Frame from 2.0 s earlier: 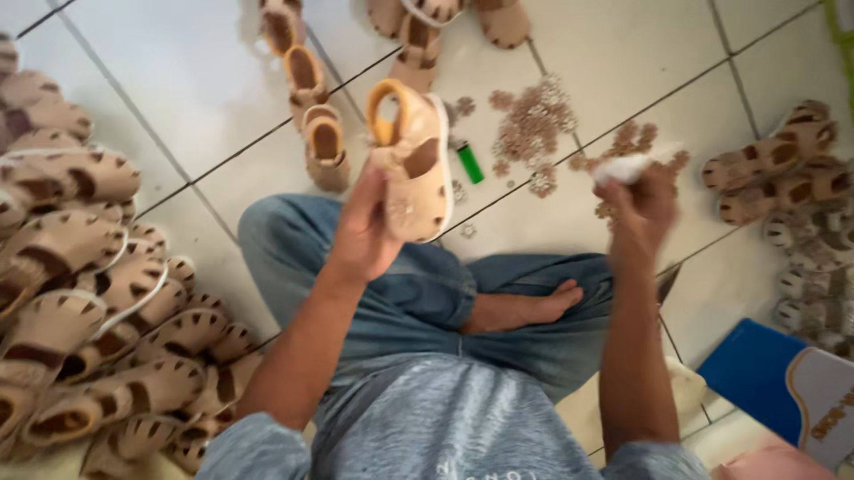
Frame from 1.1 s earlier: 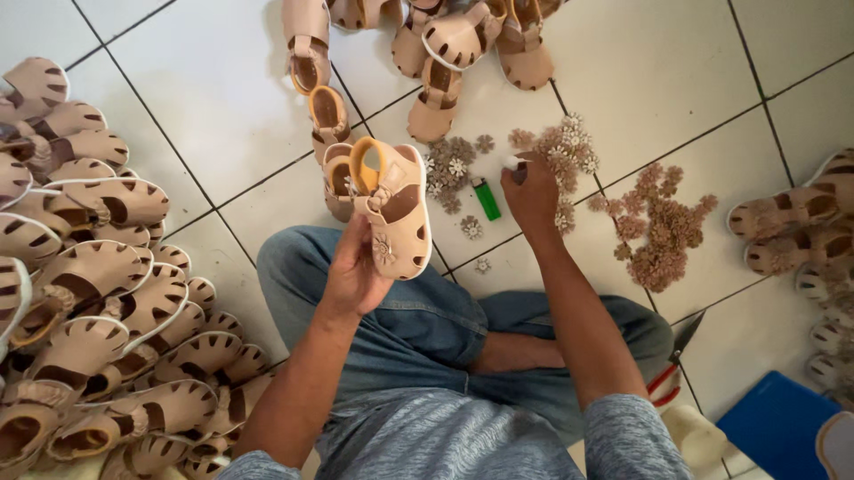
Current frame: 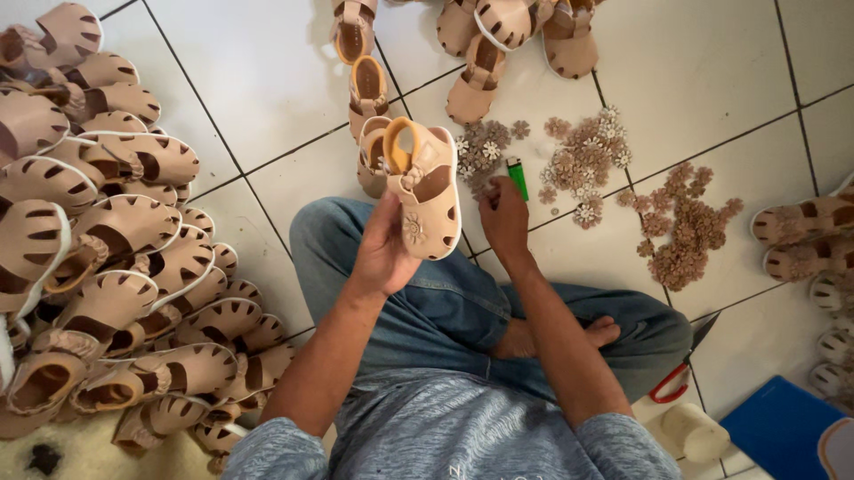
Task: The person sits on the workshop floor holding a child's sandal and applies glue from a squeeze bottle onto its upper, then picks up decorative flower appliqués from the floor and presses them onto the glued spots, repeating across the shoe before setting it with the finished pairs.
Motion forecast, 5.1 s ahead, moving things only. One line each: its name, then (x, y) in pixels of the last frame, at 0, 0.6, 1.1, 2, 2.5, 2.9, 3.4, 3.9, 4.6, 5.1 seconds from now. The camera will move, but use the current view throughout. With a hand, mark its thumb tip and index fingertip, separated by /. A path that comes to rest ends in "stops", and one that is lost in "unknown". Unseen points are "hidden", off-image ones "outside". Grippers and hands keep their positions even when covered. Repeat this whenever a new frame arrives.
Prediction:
tan child's sandal with flowers: (424, 189) (450, 195) (470, 210) (480, 217) (505, 257) (510, 262) (514, 269) (513, 286) (509, 249) (518, 248)
tan flower appliqué: (488, 191) (515, 236) (494, 255) (502, 259) (499, 297) (501, 300) (501, 307) (497, 324) (516, 295) (530, 290)
left hand: (388, 195)/(423, 174) (418, 197)/(442, 161) (439, 218)/(449, 175) (457, 222)/(458, 172) (493, 247)/(512, 200) (506, 250)/(526, 204) (494, 228)/(526, 254) (503, 246)/(526, 276) (480, 226)/(525, 247) (483, 229)/(519, 232)
right hand: (481, 192)/(488, 177) (527, 242)/(524, 232) (511, 264)/(509, 260) (507, 256)/(531, 243) (498, 312)/(501, 289) (499, 308)/(507, 306) (504, 317)/(499, 295) (505, 333)/(501, 321) (541, 312)/(539, 291) (541, 299)/(544, 294)

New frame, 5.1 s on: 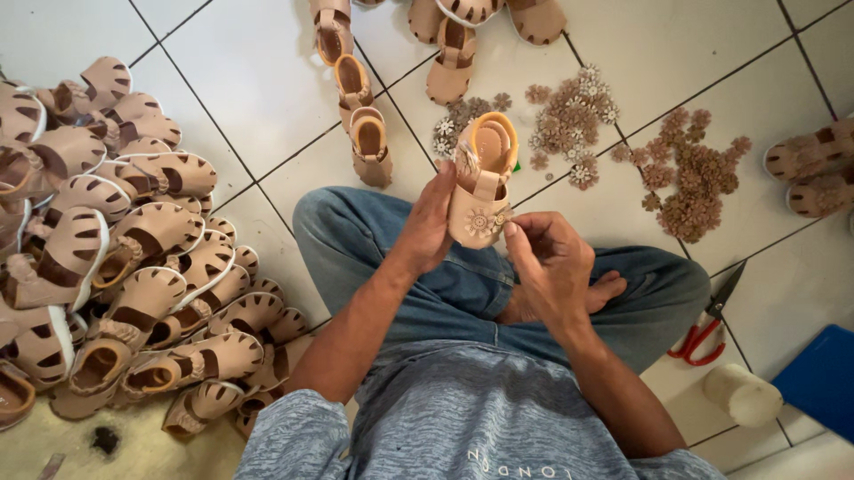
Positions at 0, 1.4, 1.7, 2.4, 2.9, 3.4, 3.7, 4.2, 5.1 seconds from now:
tan child's sandal with flowers: (483, 181) (492, 212) (497, 214) (485, 192) (466, 172) stops
tan flower appliqué: (500, 220) (480, 253) (488, 256) (484, 236) (479, 208) (476, 204) (481, 204) (488, 213) (484, 208)
left hand: (444, 165)/(485, 169) (475, 175)/(506, 201) (483, 174)/(514, 202) (458, 163)/(502, 191) (427, 150)/(488, 169) (422, 152)/(482, 164) (427, 150)/(488, 163) (424, 158)/(468, 152) (424, 156)/(471, 156)
right hand: (511, 226)/(515, 222) (487, 263)/(486, 241) (492, 262)/(496, 251) (520, 247)/(539, 218) (555, 245)/(557, 237) (640, 238)/(578, 205) outside (487, 233)/(498, 209) (523, 208)/(525, 200)

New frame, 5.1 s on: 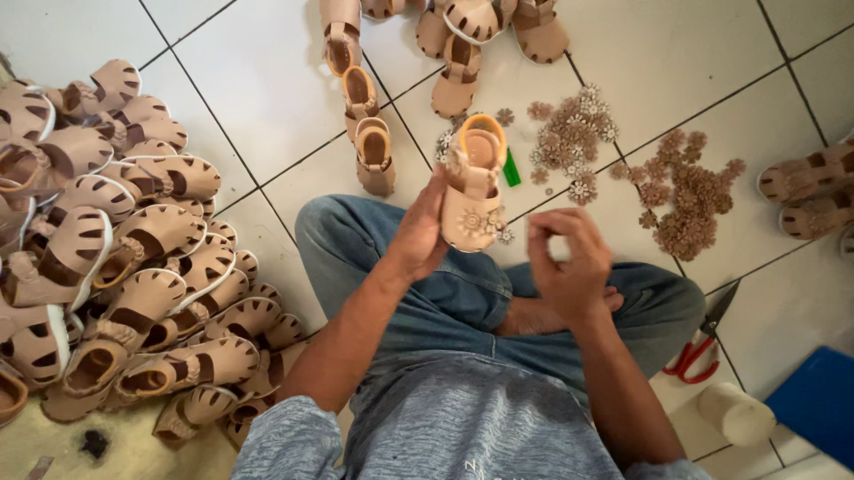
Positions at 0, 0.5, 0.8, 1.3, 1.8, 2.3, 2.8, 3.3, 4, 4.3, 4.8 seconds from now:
tan child's sandal with flowers: (474, 184) (440, 149) (430, 130) (441, 152) (441, 166) (442, 165) (444, 165) (446, 167) stops
white glue squeeze bottle: (524, 139) (524, 139) (538, 126) (563, 223) (585, 249) (576, 238) (576, 239) (578, 241) (584, 244) (589, 246) (573, 248)
tan flower appliqué: (494, 221) (469, 175) (464, 146) (489, 150) (491, 163) (490, 163) (492, 164) (494, 166) (497, 167) stops
left hand: (436, 169)/(482, 171) (396, 151)/(437, 140) (393, 148)/(420, 130) (428, 188)/(427, 143) (432, 205)/(427, 154) (432, 203)/(427, 153) (435, 204)/(431, 154) (437, 205)/(434, 157) (437, 205)/(435, 160) (439, 203)/(437, 161) (444, 208)/(441, 160)
right hand: (532, 223)/(535, 215) (516, 135)/(544, 105) (518, 118)/(528, 113) (553, 227)/(559, 199) (572, 262)/(586, 234) (559, 243)/(573, 225) (558, 245)/(574, 228) (559, 246)/(575, 230) (562, 247)/(578, 233) (571, 249)/(587, 235) (559, 250)/(575, 236)

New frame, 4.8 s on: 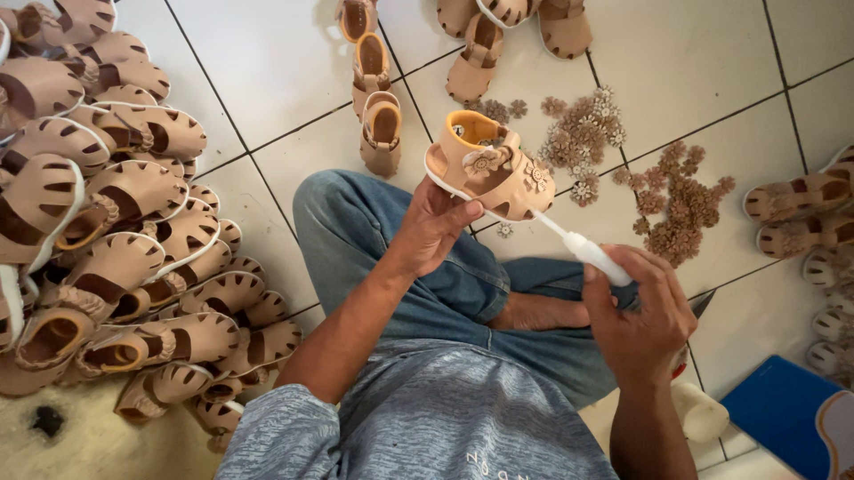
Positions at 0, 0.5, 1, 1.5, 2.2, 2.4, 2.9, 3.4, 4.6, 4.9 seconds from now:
tan child's sandal with flowers: (488, 165) (491, 166) (461, 151) (451, 147) (495, 158) (501, 159) (519, 172) (518, 184) (514, 196) (514, 198)
white glue squeeze bottle: (595, 259) (603, 260) (637, 205) (534, 130) stops
tan flower appliqué: (542, 171) (544, 172) (509, 152) (496, 143) (537, 163) (544, 165) (566, 177) (568, 189) hidden hidden
brown flower appliqué: hidden hidden hidden hidden (653, 172) (656, 171) (642, 224) (557, 228) (547, 226) (543, 227)
left hand: (478, 207)/(474, 154) (477, 205)/(475, 154) (448, 185)/(447, 145) (440, 175)/(436, 134) (483, 184)/(485, 148) (487, 186)/(493, 151) (504, 205)/(505, 162) (505, 219)/(505, 172) (505, 230)/(500, 173) (505, 232)/(502, 179)
right hand: (598, 265)/(619, 252) (599, 264)/(620, 254) (635, 213)/(646, 200) (538, 123)/(552, 111) (649, 160)/(656, 169) (655, 160)/(658, 167) (657, 218)/(650, 203) (573, 242)/(573, 230) (558, 228)/(560, 232) (552, 229)/(559, 240)

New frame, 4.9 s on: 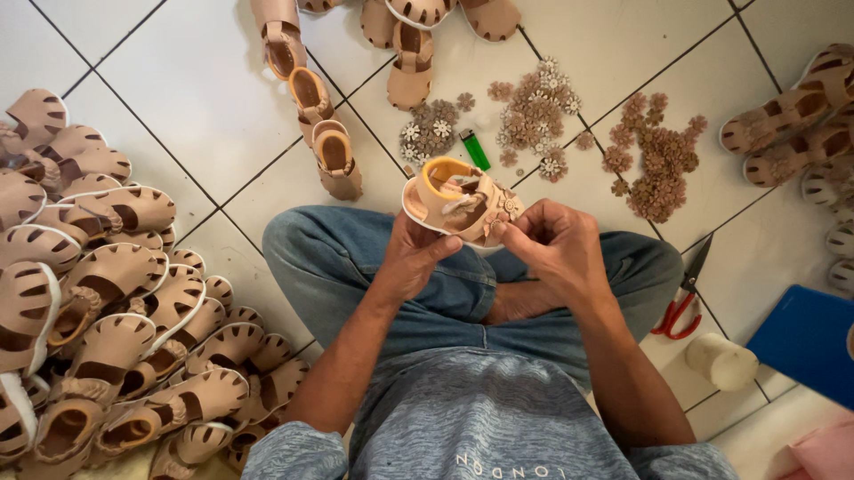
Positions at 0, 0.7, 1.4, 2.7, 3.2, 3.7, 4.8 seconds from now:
tan child's sandal with flowers: (460, 204) (485, 205) (496, 211) (502, 210) (478, 187) (476, 195) (621, 152)
brown flower appliqué: (495, 225) (475, 240) (468, 245) (476, 247) (477, 225) (458, 227) hidden
left hand: (457, 240)/(446, 187) (446, 192)/(487, 201) (457, 193)/(489, 222) (468, 202)/(489, 196) (437, 188)/(480, 178) (434, 187)/(487, 185) (350, 174)/(339, 148)
right hand: (503, 227)/(514, 234) (497, 231)/(497, 202) (474, 252)/(477, 240) (478, 250)/(482, 242) (501, 237)/(507, 217) (513, 237)/(517, 229) (610, 143)/(647, 138)

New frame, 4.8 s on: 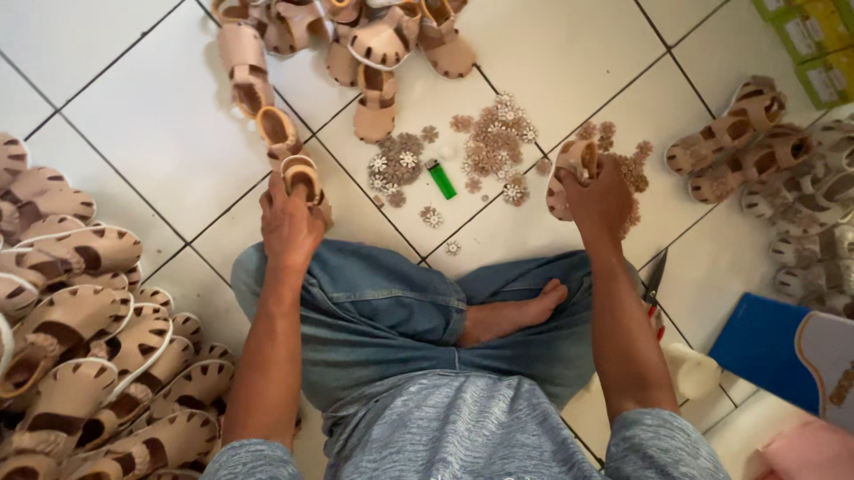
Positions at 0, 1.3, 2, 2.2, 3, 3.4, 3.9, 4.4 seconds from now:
white glue squeeze bottle: (448, 149) (448, 149) (448, 149) (448, 149) (484, 181) (532, 261) (515, 302) (507, 296)
plain tan child's sandal: (306, 189) (406, 253) (353, 214) (356, 216) (373, 206) (387, 231) stops
left hand: (317, 208)/(305, 183) (373, 219)/(404, 207) (307, 194)/(357, 187) (311, 196)/(362, 190) (337, 195)/(371, 181) (349, 208)/(396, 194) (343, 207)/(395, 186) (343, 207)/(397, 186)
right hand: (560, 171)/(593, 166) (432, 263)/(443, 222) (461, 219)/(467, 210) (452, 221)/(460, 210) (470, 192)/(477, 183) (527, 275)/(528, 254) (500, 314)/(509, 301) (492, 308)/(498, 290)

